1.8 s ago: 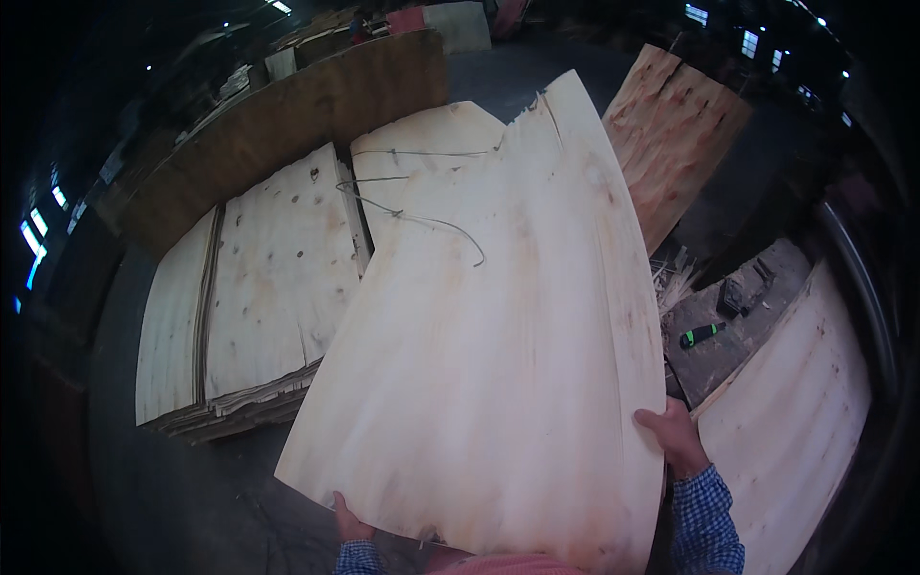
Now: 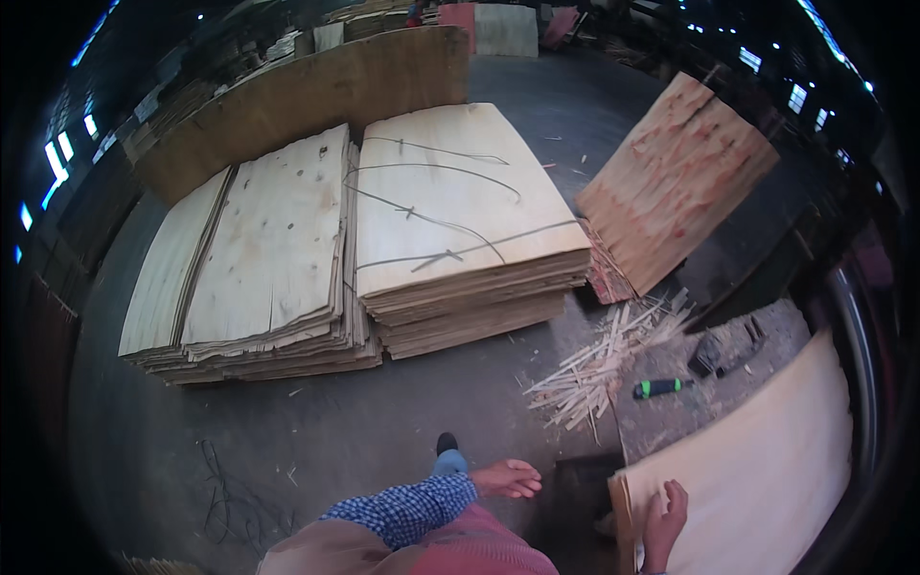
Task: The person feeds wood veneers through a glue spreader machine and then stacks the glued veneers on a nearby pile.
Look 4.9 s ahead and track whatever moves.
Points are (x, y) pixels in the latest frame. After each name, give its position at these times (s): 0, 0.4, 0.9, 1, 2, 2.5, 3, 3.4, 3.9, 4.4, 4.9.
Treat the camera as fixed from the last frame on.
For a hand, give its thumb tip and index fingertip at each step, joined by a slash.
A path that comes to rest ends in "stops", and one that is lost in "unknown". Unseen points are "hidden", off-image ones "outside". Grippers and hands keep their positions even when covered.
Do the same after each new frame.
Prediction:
pale veneer sheet with three dark edge knots: (747, 467) (794, 415) (794, 415) (794, 415) (794, 415) (794, 415) (794, 415) (794, 415) (794, 415) (766, 554) (779, 563)
bunch of green plastic straps: (431, 184) (431, 184) (431, 184) (431, 184) (374, 217) (334, 295) (264, 536) (172, 566) hidden hidden hidden
left hand: (539, 480)/(541, 487) (384, 331)/(392, 335) (394, 247)/(400, 255) (404, 237)/(409, 246) (359, 217)/(387, 221) (334, 289)/(340, 291) (224, 566)/outside (132, 531)/(142, 538) (309, 533)/(313, 534) outside outside
right hand: (664, 508)/(674, 494) (517, 308)/(519, 294) (475, 185)/(475, 174) (480, 178)/(481, 166) (380, 237)/(388, 251) (397, 444)/(416, 454) (450, 546)/(445, 527) (443, 563)/(445, 548) outside unknown

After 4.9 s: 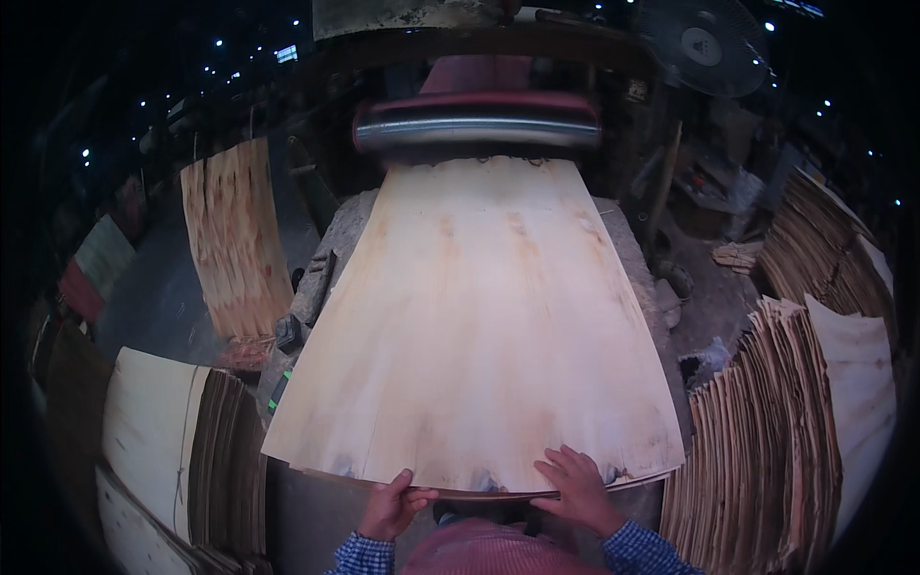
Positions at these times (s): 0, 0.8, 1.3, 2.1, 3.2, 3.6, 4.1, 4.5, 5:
pale veneer sheet with three dark edge knots: (477, 295) (455, 246) (463, 205) (463, 205) hidden hidden hidden hidden hidden
cream veneer sheet with thin orange streak: hidden (441, 419) (437, 365) (423, 316) (465, 215) (465, 215) (465, 215) hidden hidden
orange and white veneer sheet with two knots: hidden hidden hidden hidden (463, 391) (456, 356) (449, 354) (441, 316) (464, 244)
left hand: (403, 471)/(420, 475) (361, 503)/(371, 503) (361, 487)/(368, 488) (343, 475)/(350, 459) (380, 495)/(390, 498) (363, 480)/(372, 482) (366, 482)/(381, 488) (383, 461)/(397, 454) (365, 474)/(375, 473)
right hand: (544, 499)/(545, 465) (539, 323)/(525, 299) (504, 399)/(504, 382) (565, 488)/(547, 458) (515, 336)/(513, 318) (523, 471)/(525, 446) (512, 481)/(511, 459) (514, 492)/(510, 473) (517, 354)/(506, 325)

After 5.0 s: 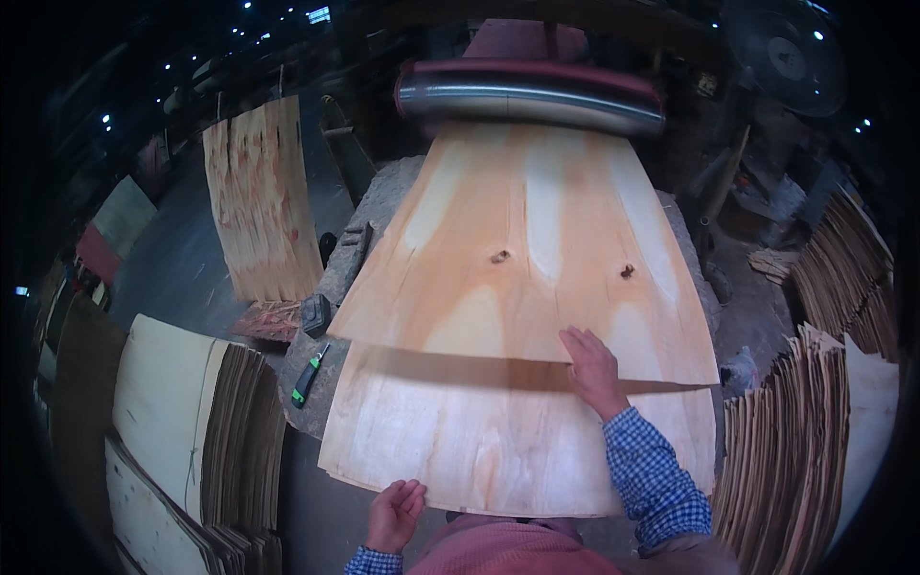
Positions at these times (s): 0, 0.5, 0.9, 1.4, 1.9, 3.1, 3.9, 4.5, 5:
orange and white veneer sheet with two knots: (529, 237) (524, 210) (524, 210) (524, 210) hidden hidden hidden hidden hidden
whitish veneer sheet with brown smudges: (503, 446) (503, 446) (487, 378) (483, 348) (515, 266) (527, 179) hidden hidden hidden
pale veneer sheet with orange stripes: hidden hidden hidden hidden (505, 459) (494, 372) (524, 303) (519, 260) (532, 209)
white veneer sheet with small brown specks: hidden hidden hidden hidden hidden hidden (518, 499) (518, 499) (495, 390)
left hand: (398, 483)/(408, 482) (383, 491)/(394, 489) (375, 479)/(387, 477) (366, 489)/(368, 464) (404, 495)/(422, 503) (404, 473)/(429, 468) (403, 471)/(427, 469) (405, 505)/(415, 504) (400, 494)/(410, 493)
right hand: (574, 365)/(567, 334) (549, 375)/(550, 355) (536, 499)/(544, 471) (584, 521)/(577, 488) (589, 402)/(582, 364) (588, 506)/(590, 470) (595, 480)/(587, 440) (575, 312)/(571, 291) (561, 471)/(564, 447)

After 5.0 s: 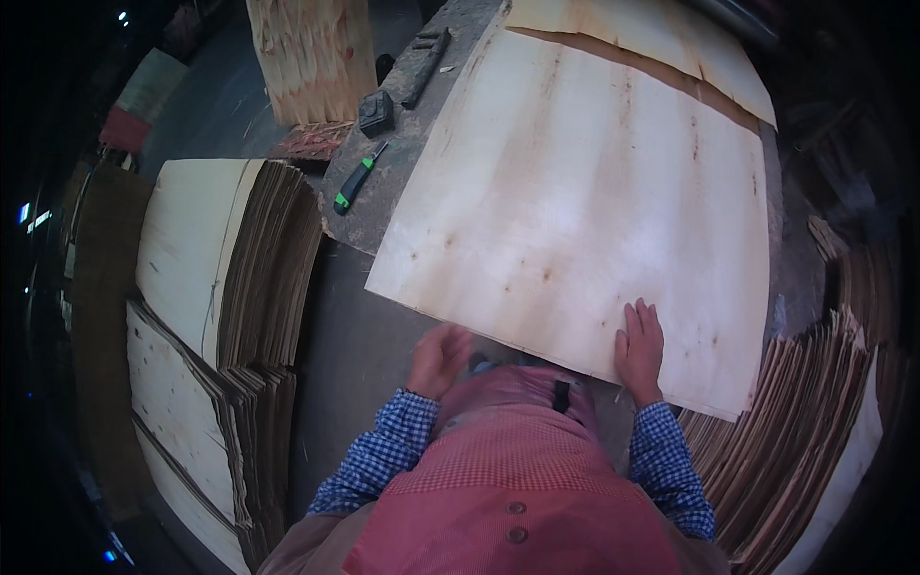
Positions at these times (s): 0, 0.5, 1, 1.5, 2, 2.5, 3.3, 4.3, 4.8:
white veneer sheet with small brown specks: (597, 208) (599, 185) (674, 108) (654, 63) (658, 37) (658, 37) hidden hidden hidden
wavy white veneer sheet with dark splits: hidden hidden (576, 339) (576, 339) (610, 208) (640, 178) (662, 84) (658, 8) (658, 8)
gray-streaked veneer sheet: hidden hidden hidden hidden hidden hidden (583, 298) (610, 174) (627, 154)
left hand: (445, 325)/(455, 325) (445, 285)/(467, 279) (444, 324)/(458, 334) (449, 327)/(466, 330) (459, 319)/(470, 322) (463, 320)/(478, 316) (447, 321)/(458, 328) (456, 301)/(472, 300) (448, 315)/(460, 317)
right hand: (621, 333)/(632, 307) (653, 375)/(665, 332) (655, 330)/(663, 281) (655, 196)/(658, 166) (596, 369)/(618, 333) (625, 393)/(638, 351) (662, 254)/(661, 212) (586, 380)/(616, 344) (596, 379)/(615, 339)

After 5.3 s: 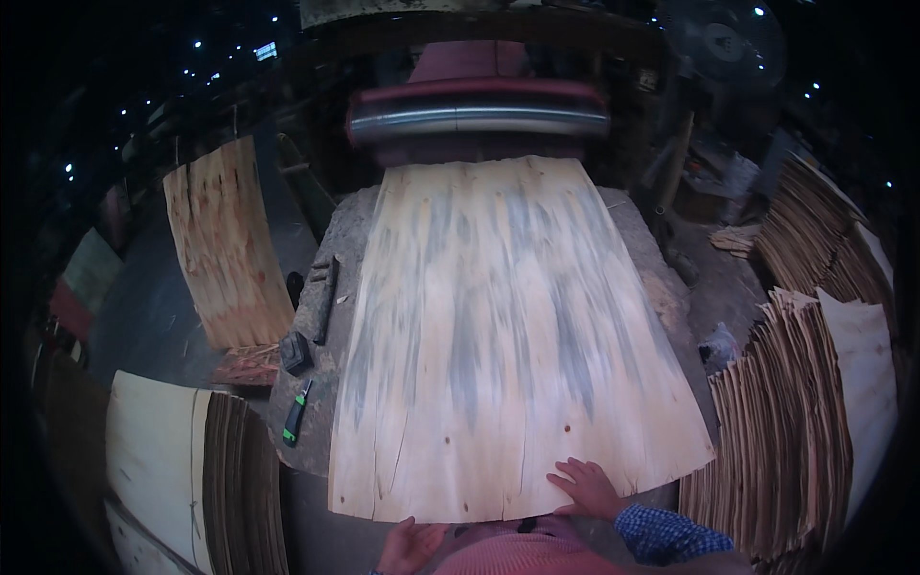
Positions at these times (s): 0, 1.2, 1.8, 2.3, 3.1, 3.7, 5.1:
gray-streaked veneer sheet: (496, 316) (496, 210) (496, 210) hidden hidden hidden hidden
gray-streaked veneer sheet: hidden (498, 380) (495, 341) (506, 316) (502, 315) stops
left hand: (411, 516)/(432, 520) (420, 518)/(434, 517) (425, 508)/(436, 498) (420, 501)/(434, 504) (415, 497)/(434, 508) (413, 495)/(433, 503) (413, 491)/(431, 500)
right hand: (559, 511)/(552, 475) (545, 463)/(551, 435) (575, 508)/(568, 478) (565, 507)/(561, 474) (567, 407)/(576, 381) (567, 407)/(576, 383) (562, 420)/(573, 394)

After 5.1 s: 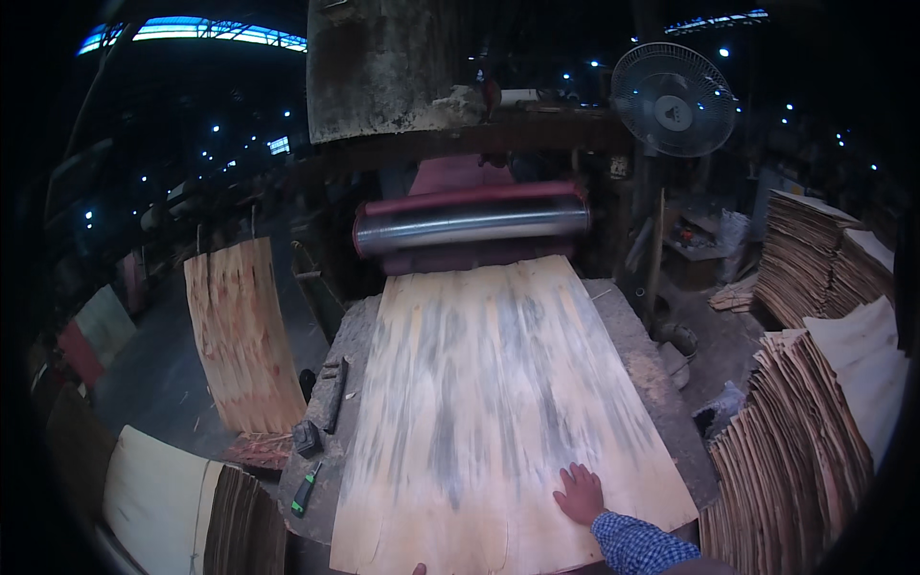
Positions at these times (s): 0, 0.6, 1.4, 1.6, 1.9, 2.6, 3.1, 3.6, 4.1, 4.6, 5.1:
gray-streaked veneer sheet: (492, 402) (475, 423) (429, 423) (425, 425) (450, 421) (524, 409) (521, 402) (522, 405) (522, 406) (513, 421) (482, 414)
left hand: (416, 563)/(434, 573) (442, 557)/(453, 559) (453, 545)/(465, 551) (449, 547)/(462, 551) (451, 548)/(467, 551) (416, 550)/(435, 560) (416, 545)/(437, 558) (417, 544)/(437, 555) (419, 546)/(439, 558) (428, 556)/(439, 559) (434, 563)/(444, 565)
right hand: (557, 495)/(566, 471) (559, 556)/(566, 531) (539, 555)/(537, 524) (537, 557)/(535, 525) (547, 566)/(550, 535) (559, 569)/(577, 536) (559, 570)/(575, 534) (560, 568)/(576, 532) (559, 570)/(576, 533) (564, 572)/(582, 537) (565, 574)/(585, 538)

